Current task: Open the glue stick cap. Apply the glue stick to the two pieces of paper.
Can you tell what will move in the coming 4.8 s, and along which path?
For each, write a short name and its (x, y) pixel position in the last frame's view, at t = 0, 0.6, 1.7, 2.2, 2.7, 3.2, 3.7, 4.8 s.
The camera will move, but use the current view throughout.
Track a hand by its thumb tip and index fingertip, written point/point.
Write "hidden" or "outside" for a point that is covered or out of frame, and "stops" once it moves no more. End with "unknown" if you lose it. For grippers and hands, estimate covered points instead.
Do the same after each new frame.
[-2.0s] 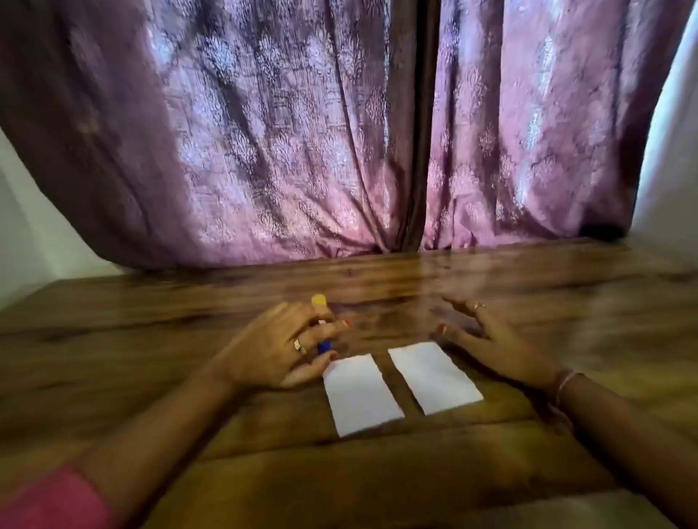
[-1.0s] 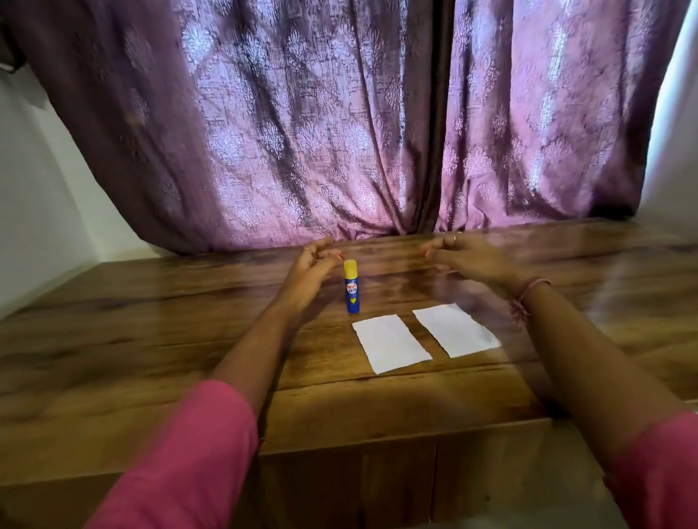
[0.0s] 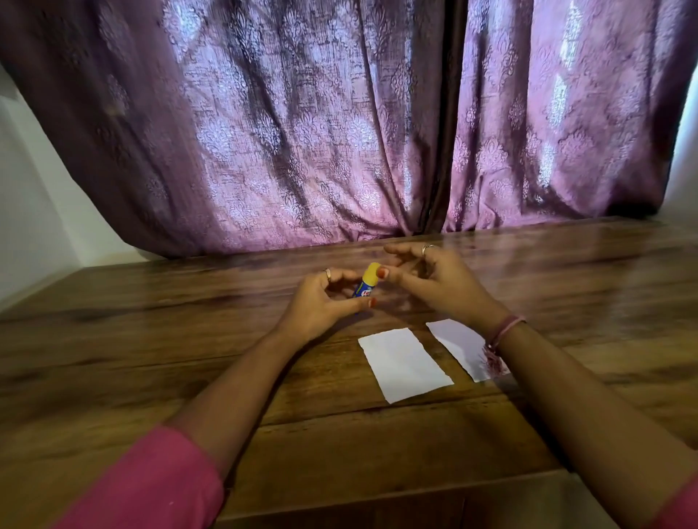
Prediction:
blue glue stick: (364, 289) (367, 286) (309, 259) (336, 249) (349, 253) stops
yellow glue stick cap: (372, 274) (382, 277) (323, 335) stops
left hand: (372, 304)/(363, 281) (375, 299)/(375, 277) (314, 262)/(307, 250) (345, 251)/(334, 244) (357, 257)/(346, 248) (357, 263)/(351, 250) stops
right hand: (383, 273)/(381, 249) (387, 271)/(382, 262) (325, 337)/(314, 309) (347, 288)/(360, 275) (346, 285)/(354, 283) (350, 284)/(353, 299) (341, 293)/(343, 292) (339, 290)/(349, 285)

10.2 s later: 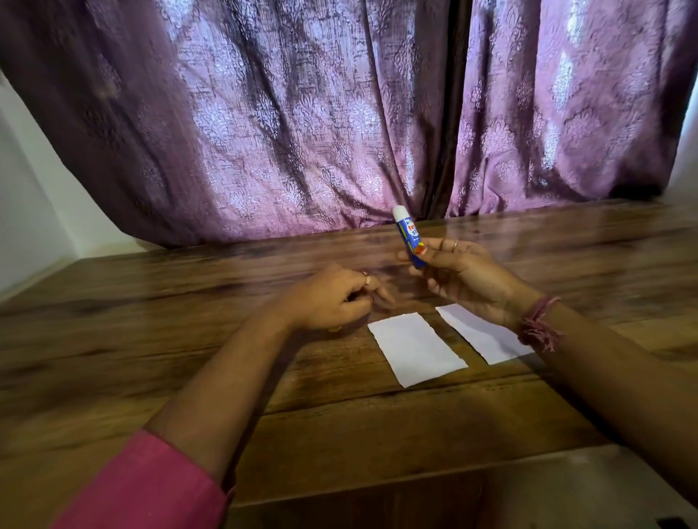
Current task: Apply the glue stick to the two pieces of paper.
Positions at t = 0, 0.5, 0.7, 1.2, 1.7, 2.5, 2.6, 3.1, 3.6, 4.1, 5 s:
blue glue stick: (410, 235) (441, 269) (447, 264) (466, 264) (460, 281) (408, 315) (405, 321) (398, 333) (398, 337) (399, 333) (408, 320)
white piece of paper: (416, 349) (417, 348) (422, 351) (440, 366) stops
left hand: (366, 295)/(392, 298) (376, 321)/(402, 329) (388, 338)/(404, 336) (394, 325)/(417, 324) (379, 350)/(411, 345) (356, 362)/(339, 367) (359, 362)/(339, 372) (358, 367)/(338, 375) (361, 361)/(342, 371) stops
right hand: (414, 251)/(404, 244) (455, 263)/(442, 268) (457, 254)/(455, 262) (473, 250)/(458, 264) (456, 285)/(449, 285) (396, 315)/(402, 327) (393, 323)/(399, 336) (382, 334)/(386, 355) (382, 339)/(387, 354) (385, 336)/(391, 348) (392, 324)/(402, 330)

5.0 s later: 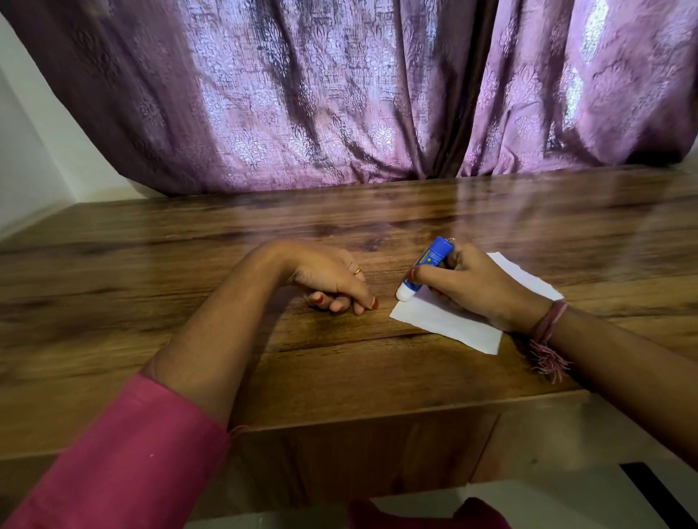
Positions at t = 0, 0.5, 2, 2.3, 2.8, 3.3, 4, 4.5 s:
blue glue stick: (425, 268) (430, 257) (429, 265) (432, 260) (434, 257) (438, 255) (437, 254) (477, 217)
left hand: (374, 305)/(357, 312) (375, 305)/(357, 313) (425, 367)/(445, 312) (422, 366)/(445, 315) (432, 330)/(391, 357) (433, 324)/(375, 354) (431, 327)/(394, 338) (414, 317)/(425, 321)
right hand: (409, 272)/(418, 278) (413, 258)/(423, 268) (410, 266)/(427, 275) (413, 262)/(426, 271) (415, 256)/(428, 262) (417, 254)/(432, 262) (417, 255)/(425, 263) (462, 214)/(465, 223)

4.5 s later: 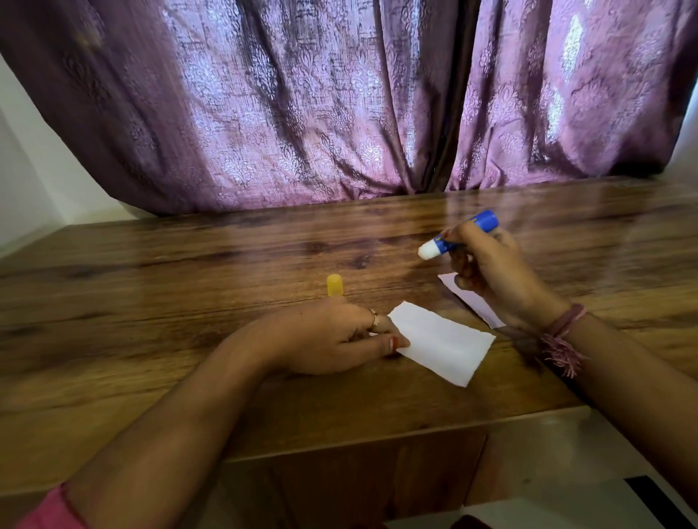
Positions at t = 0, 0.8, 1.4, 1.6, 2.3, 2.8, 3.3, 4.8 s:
blue glue stick: (458, 236) (429, 258) (420, 269) (418, 273) (421, 277) (421, 277) (424, 280) (433, 296)
white piece of paper: (440, 342) (414, 339) (404, 340) stops
left hand: (398, 338)/(411, 340) (411, 327)/(398, 305) (397, 332)/(398, 310) (395, 330)/(396, 310) stops
right hand: (444, 233)/(447, 242) (420, 259)/(416, 266) (411, 278)/(412, 274) (411, 282)/(411, 277) (413, 285)/(420, 285) (413, 285)/(414, 280) (415, 285)/(416, 281) (423, 303)/(416, 300)

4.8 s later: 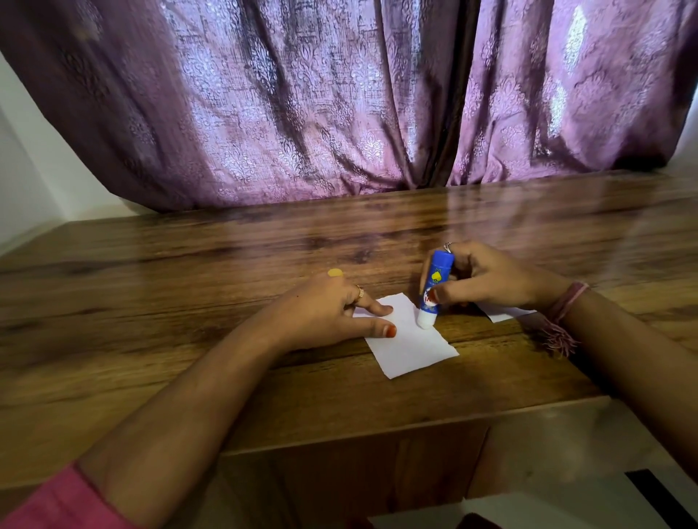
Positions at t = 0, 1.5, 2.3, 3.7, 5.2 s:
blue glue stick: (435, 289) (446, 307) (452, 303) (485, 301) (483, 304)
right hand: (425, 296)/(418, 293) (443, 318)/(440, 313) (447, 312)/(441, 308) (465, 302)/(471, 306) (458, 307)/(467, 309)

